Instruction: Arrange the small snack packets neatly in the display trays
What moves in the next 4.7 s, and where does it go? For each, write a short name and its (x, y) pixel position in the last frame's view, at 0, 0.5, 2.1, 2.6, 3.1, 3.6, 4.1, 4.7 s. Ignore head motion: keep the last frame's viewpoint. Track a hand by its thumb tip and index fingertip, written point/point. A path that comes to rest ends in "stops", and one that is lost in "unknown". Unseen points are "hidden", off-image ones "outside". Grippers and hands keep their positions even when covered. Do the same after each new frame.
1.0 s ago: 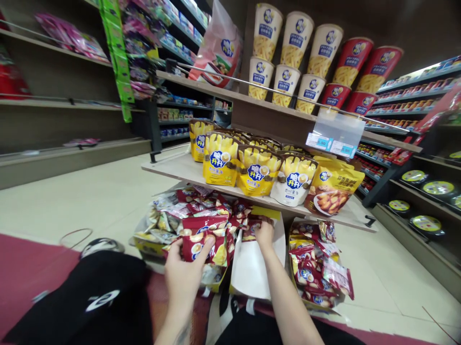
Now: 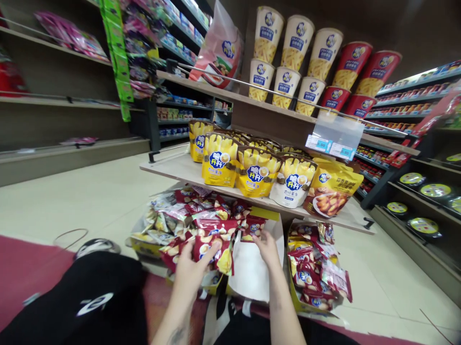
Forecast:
dark red snack packet: (252, 230) (258, 253) hidden (253, 236) stops
dark red snack packet: (207, 245) (210, 249) (216, 251) (217, 251) (218, 251) (243, 250) (240, 252) (226, 260)
right hand: (252, 237)/(257, 232) (260, 257)/(260, 251) unknown

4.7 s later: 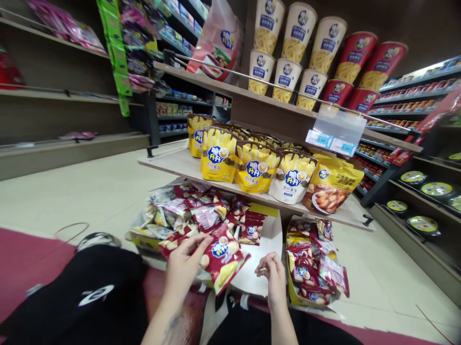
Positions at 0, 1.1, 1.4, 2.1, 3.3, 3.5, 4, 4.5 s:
dark red snack packet: (224, 255) (249, 237) (249, 238) (248, 242) (251, 233) (251, 235) stops
dark red snack packet: (173, 245) (173, 245) (173, 245) (173, 245) (187, 244) stops
left hand: (212, 239)/(211, 239) (190, 232)/(194, 233) (186, 233)/(191, 233) (184, 234)/(188, 234) (193, 244)/(184, 235) (191, 244)/(180, 235) (192, 248)/(177, 241) (186, 239)/(185, 243)
right hand: (268, 255)/(265, 265) (254, 230)/(258, 227) unknown

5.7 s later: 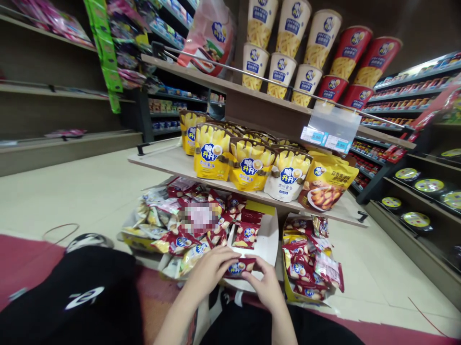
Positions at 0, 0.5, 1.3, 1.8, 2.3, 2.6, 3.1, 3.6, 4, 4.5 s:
dark red snack packet: (239, 267) (248, 245) (244, 242) (245, 239) (245, 239) (245, 239) hidden hidden hidden hidden
dark red snack packet: (173, 242) (173, 242) (173, 242) (175, 249) (232, 267) (245, 255) (254, 251) (255, 247) (249, 255) (251, 249)
left hand: (236, 259)/(242, 260) (204, 239)/(210, 234) (203, 241)/(205, 236) (173, 242)/(172, 238) (232, 255)/(231, 255) (239, 249)/(237, 251) (243, 252)/(246, 243) (233, 252)/(235, 247) (233, 248)/(230, 246) (214, 239)/(213, 240)
right hand: (242, 273)/(244, 258) (258, 242)/(254, 238) (241, 261)/(239, 254) (243, 272)/(237, 267) (245, 266)/(246, 254) (259, 261)/(260, 262) (260, 265)/(253, 260) (265, 260)/(266, 270) (266, 258)/(268, 267) (261, 237)/(260, 238)

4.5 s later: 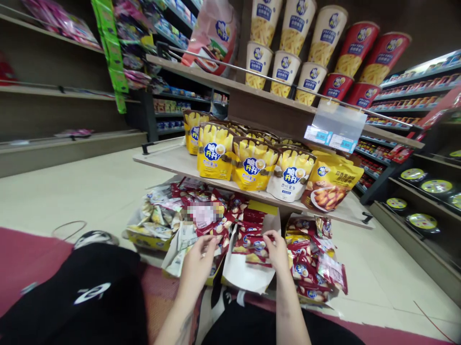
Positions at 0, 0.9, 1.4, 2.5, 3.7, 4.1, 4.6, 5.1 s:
dark red snack packet: (254, 249) (242, 250) hidden (244, 247) (252, 244) hidden hidden hidden
dark red snack packet: (220, 235) (220, 235) (220, 235) (220, 235) (235, 245) (238, 253) (233, 259) (242, 261)
left hand: (217, 238)/(216, 239) (218, 239)/(218, 239) (217, 239)/(218, 239) (215, 238)/(217, 239) (233, 242)/(232, 244) (223, 238)/(226, 249) (220, 236)/(225, 238) (234, 241)/(236, 244)
right hand: (264, 237)/(262, 238) (238, 267)/(232, 267) unknown

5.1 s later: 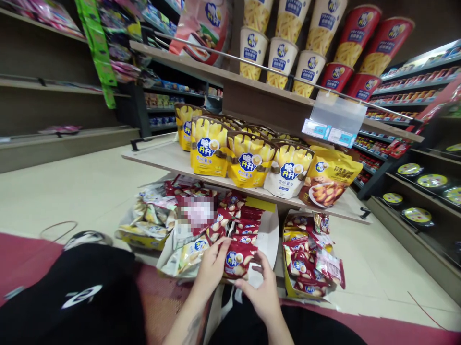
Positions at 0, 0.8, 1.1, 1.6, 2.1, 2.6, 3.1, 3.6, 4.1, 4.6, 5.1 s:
dark red snack packet: (218, 229) (218, 229) (218, 229) (215, 232) (244, 239) (260, 258) (252, 244) (238, 261) (237, 263) (234, 267) (234, 267)
dark red snack packet: hidden hidden hidden (231, 207) (231, 207) (231, 207) (231, 207) (231, 207) (231, 207) (230, 210) (238, 237)
left hand: (230, 240)/(233, 242) (206, 233)/(214, 231) (220, 241)/(222, 235) (221, 240)/(218, 232) (237, 249)/(229, 246) (244, 245)/(245, 241) (234, 242)/(235, 241) (218, 236)/(220, 232) (221, 239)/(223, 236) (210, 237)/(213, 233) (219, 237)/(218, 229)
right hand: (238, 278)/(250, 255) (245, 258)/(253, 244) (243, 264)/(257, 244) (251, 260)/(267, 243) (269, 259)/(261, 251) (275, 255)/(267, 255) (263, 257)/(265, 249) (245, 267)/(246, 253) (246, 270)/(253, 252) (229, 210)/(234, 205) (249, 239)/(252, 236)

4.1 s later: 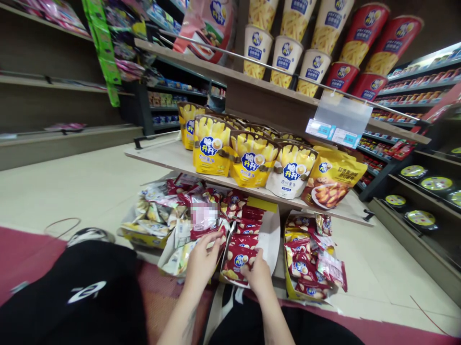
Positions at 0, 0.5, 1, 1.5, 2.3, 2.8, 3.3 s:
dark red snack packet: (233, 206) (232, 210) (239, 237) (244, 268) (244, 250) (239, 270) (239, 272)
left hand: (223, 239)/(224, 235) (212, 236)/(215, 233) (221, 236)/(220, 228) (239, 244)/(240, 245) (234, 244)/(233, 240) (227, 257)/(235, 255) (227, 257)/(233, 260)
right hand: (247, 269)/(254, 252) (231, 210)/(236, 205) (251, 239)/(254, 236) (260, 259)/(262, 258) (252, 269)/(257, 257) (248, 273)/(247, 271) (244, 279)/(249, 276)

